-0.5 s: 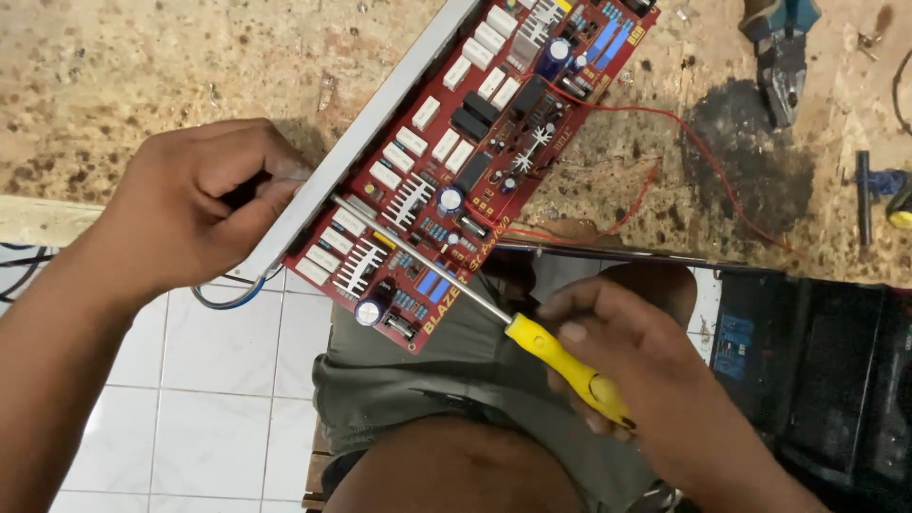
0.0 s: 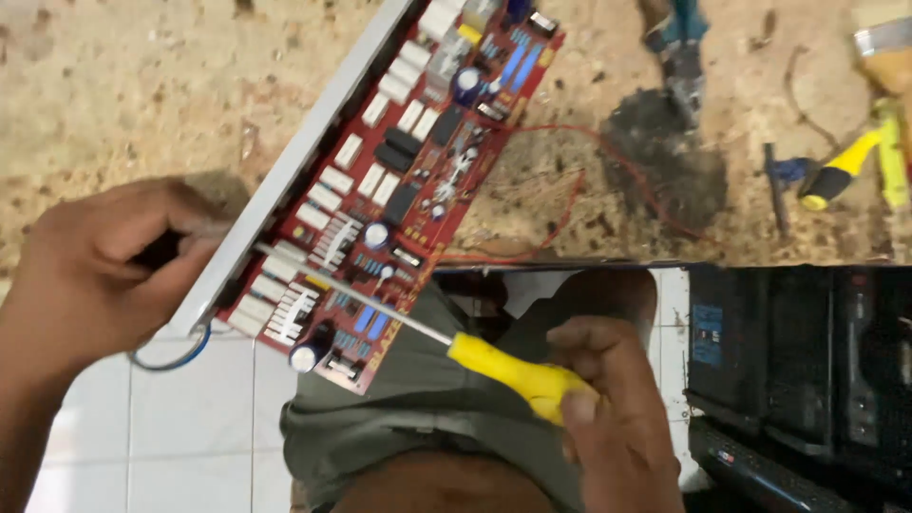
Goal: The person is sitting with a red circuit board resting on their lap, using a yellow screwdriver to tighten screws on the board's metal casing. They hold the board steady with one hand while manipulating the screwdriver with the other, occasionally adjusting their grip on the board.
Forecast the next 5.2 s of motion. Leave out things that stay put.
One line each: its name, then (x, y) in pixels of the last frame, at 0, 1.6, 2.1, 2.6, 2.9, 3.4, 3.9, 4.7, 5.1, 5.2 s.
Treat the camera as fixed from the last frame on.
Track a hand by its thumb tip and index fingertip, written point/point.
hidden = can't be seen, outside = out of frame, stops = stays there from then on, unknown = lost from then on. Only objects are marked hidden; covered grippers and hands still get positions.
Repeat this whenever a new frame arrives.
yellow-handled screwdriver: (459, 346) (463, 361) (475, 351) (473, 337) (471, 359) (466, 347) (467, 365) (430, 336) (453, 366) (476, 359)
red circuit board with metal heatsink: (392, 178) (389, 168) (389, 160) (387, 165) (379, 164) (377, 164) (377, 169) (380, 172) (377, 167) (377, 163)
left hand: (236, 235)/(203, 256) (234, 235)/(228, 251) (230, 231)/(222, 242) (229, 232)/(225, 246) (232, 238)/(225, 244) (218, 236)/(221, 241) (233, 222)/(219, 248) (234, 209)/(198, 255) (231, 209)/(195, 255) (228, 189)/(217, 204)
right hand: (572, 383)/(554, 354) (515, 384)/(478, 335) (524, 406)/(488, 337) (509, 392)/(501, 327) (493, 418)/(505, 360) (511, 398)/(475, 331) (501, 406)/(475, 335) (488, 426)/(444, 336) (492, 397)/(450, 351) (525, 411)/(492, 339)

